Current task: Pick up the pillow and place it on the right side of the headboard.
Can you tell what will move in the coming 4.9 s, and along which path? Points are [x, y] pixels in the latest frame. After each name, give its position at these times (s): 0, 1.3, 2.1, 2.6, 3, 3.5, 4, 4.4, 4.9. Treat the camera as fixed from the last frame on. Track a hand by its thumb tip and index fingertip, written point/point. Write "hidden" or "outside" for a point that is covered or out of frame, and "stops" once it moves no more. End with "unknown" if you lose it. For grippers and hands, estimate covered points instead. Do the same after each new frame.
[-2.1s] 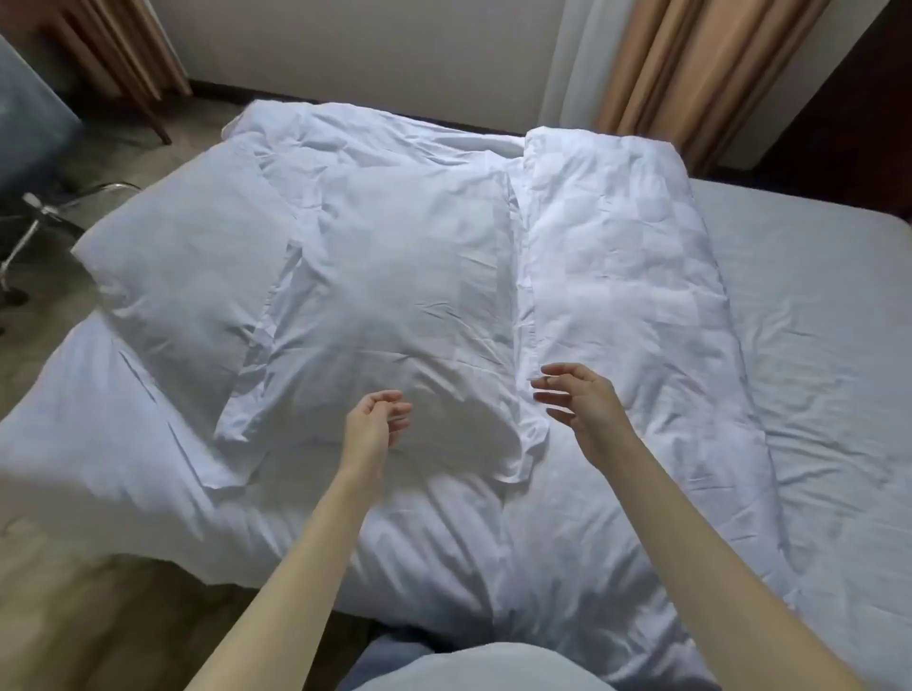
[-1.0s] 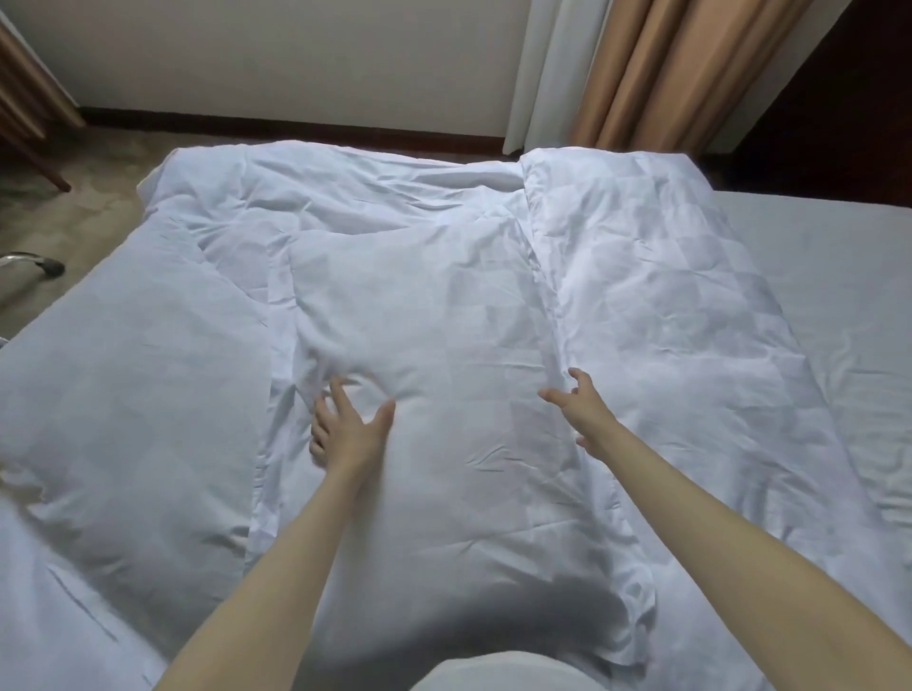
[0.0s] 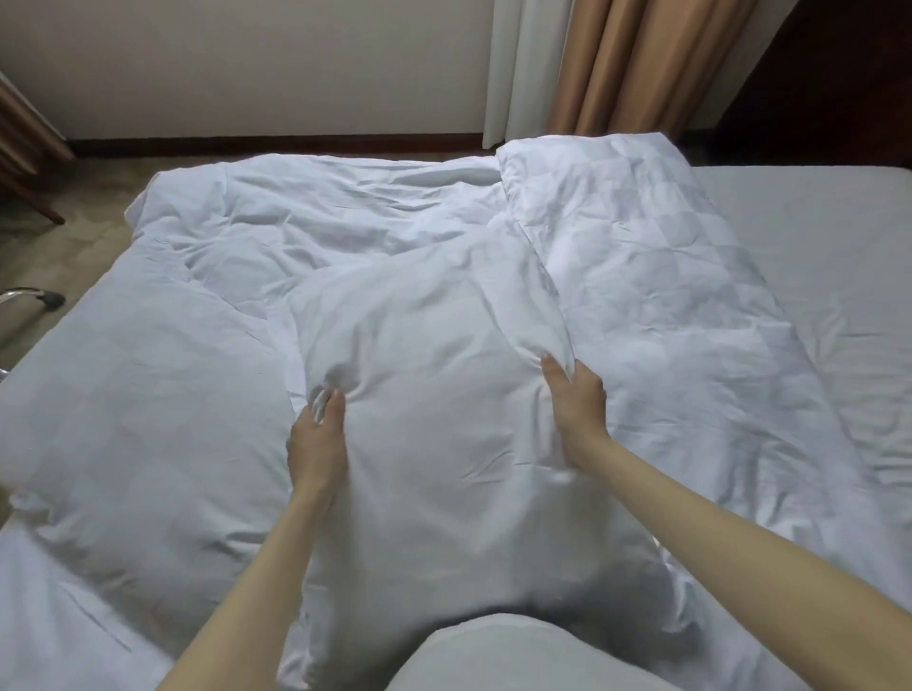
white pillow: [445, 420] [783, 685] outside outside outside outside outside outside outside
left hand: [335, 394]/[330, 390] [618, 575]/[612, 553] outside outside outside outside outside outside outside
right hand: [546, 354]/[542, 362] outside outside outside outside outside outside outside outside

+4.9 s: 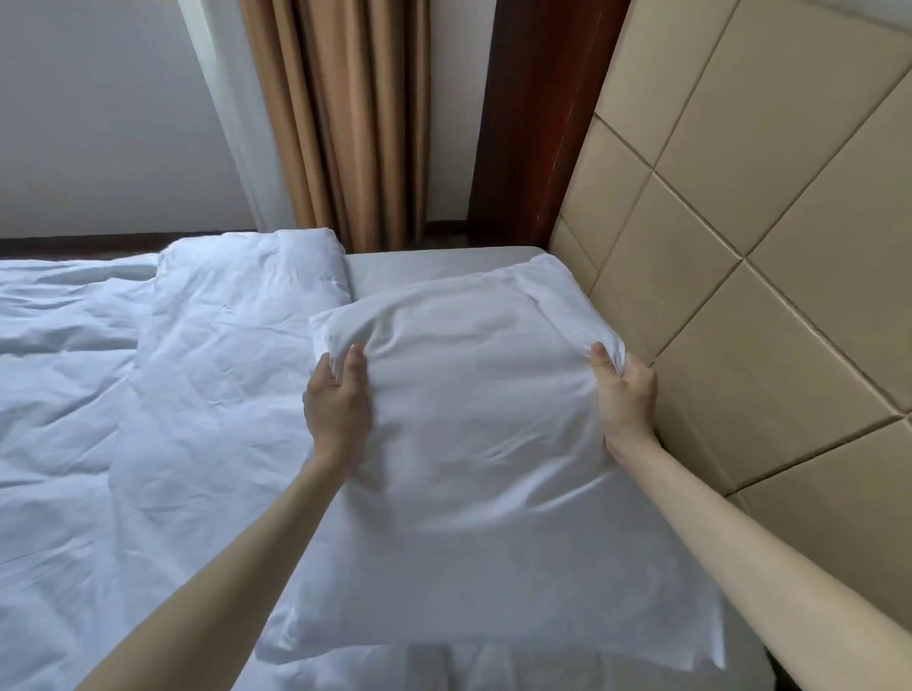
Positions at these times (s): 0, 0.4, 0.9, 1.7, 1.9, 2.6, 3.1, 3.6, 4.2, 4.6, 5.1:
white pillow: [487, 435] [519, 403] [511, 419] [508, 406] [517, 368] [582, 313] [583, 304] [569, 240] [575, 313] [578, 300] [579, 297]
left hand: [353, 348]/[359, 370] [452, 290]/[451, 313] [450, 337]/[454, 355] [432, 342]/[436, 361] [443, 320]/[451, 338] [496, 267]/[501, 262] [517, 276]/[530, 275] [539, 238]/[525, 240] [546, 302]/[545, 292] [540, 284]/[548, 272] [538, 274]/[557, 273]
right hand: [594, 345]/[625, 381] [628, 299]/[646, 315] [589, 346]/[603, 352] [574, 323]/[573, 321] [584, 266]/[588, 261] [613, 242]/[638, 215] [636, 218]/[631, 202] [637, 103]/[621, 70] [623, 255]/[652, 225] [677, 230]/[665, 210] [666, 251]/[651, 234]

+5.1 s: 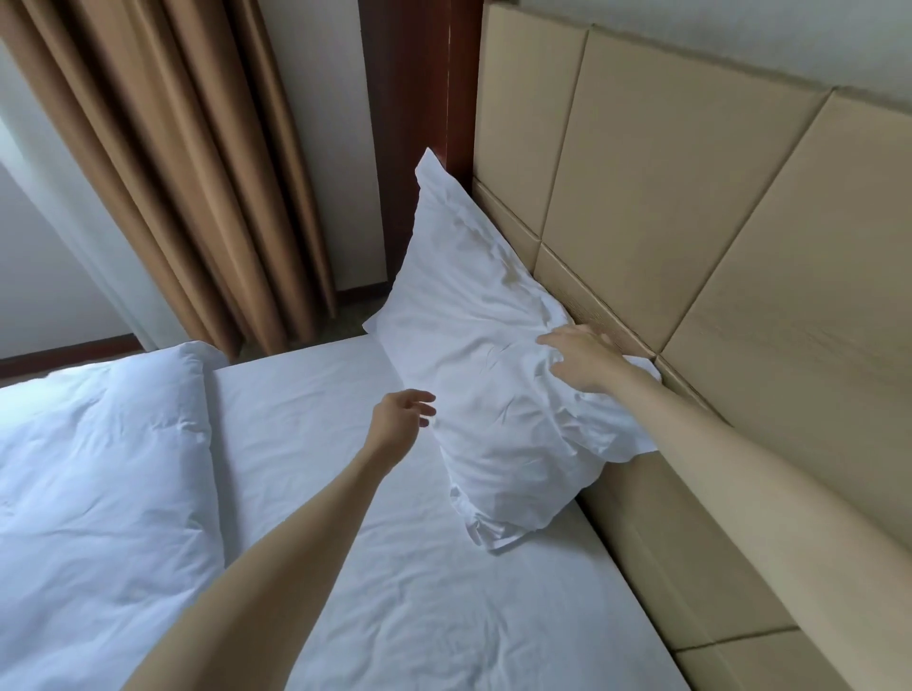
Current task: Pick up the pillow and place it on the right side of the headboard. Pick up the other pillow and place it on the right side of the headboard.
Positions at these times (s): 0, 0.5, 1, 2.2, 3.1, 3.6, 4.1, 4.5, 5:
white pillow: [499, 378] [481, 345] stops
left hand: [405, 415]/[432, 404] [241, 498]/[295, 484] outside unknown
right hand: [558, 360]/[540, 335] [487, 425]/[457, 425] outside unknown

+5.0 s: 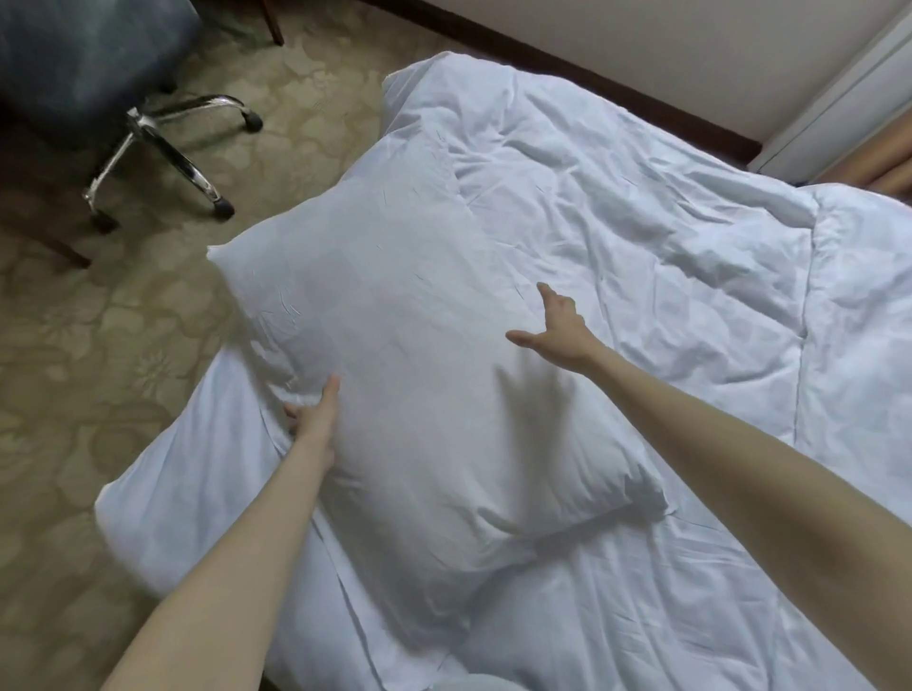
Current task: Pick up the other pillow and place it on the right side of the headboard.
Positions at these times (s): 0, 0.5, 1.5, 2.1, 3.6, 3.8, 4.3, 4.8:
white pillow: [428, 363] [428, 369] [496, 385] [721, 612] outside outside outside outside
left hand: [334, 370]/[284, 407] [345, 360]/[318, 408] [455, 271]/[479, 285] outside outside outside outside outside
right hand: [509, 333]/[542, 283] [496, 337]/[531, 337] [668, 359]/[656, 378] [905, 578]/[816, 576] unknown

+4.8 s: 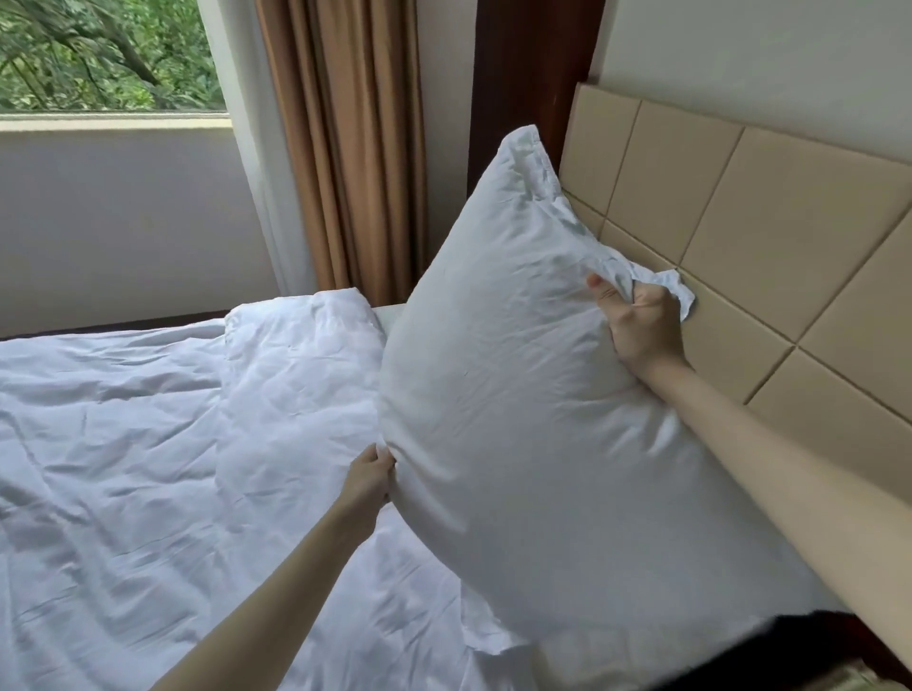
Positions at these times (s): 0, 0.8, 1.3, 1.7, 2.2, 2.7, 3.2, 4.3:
white pillow: [549, 427] [734, 403] [749, 452] [735, 460] [759, 430] [763, 371] [735, 425] [739, 452]
left hand: [394, 450]/[410, 456] [592, 457]/[612, 455] [623, 440]/[603, 423] [611, 434]/[604, 427] [594, 416]/[597, 408] [576, 382]/[581, 373] [595, 391]/[597, 385] [636, 421]/[646, 416]
right hand: [589, 274]/[634, 321] [762, 290]/[813, 329] [734, 400]/[760, 371] [715, 414]/[751, 377] [732, 374]/[768, 372] [747, 299]/[771, 299] [742, 378]/[753, 333] [821, 427]/[821, 427]

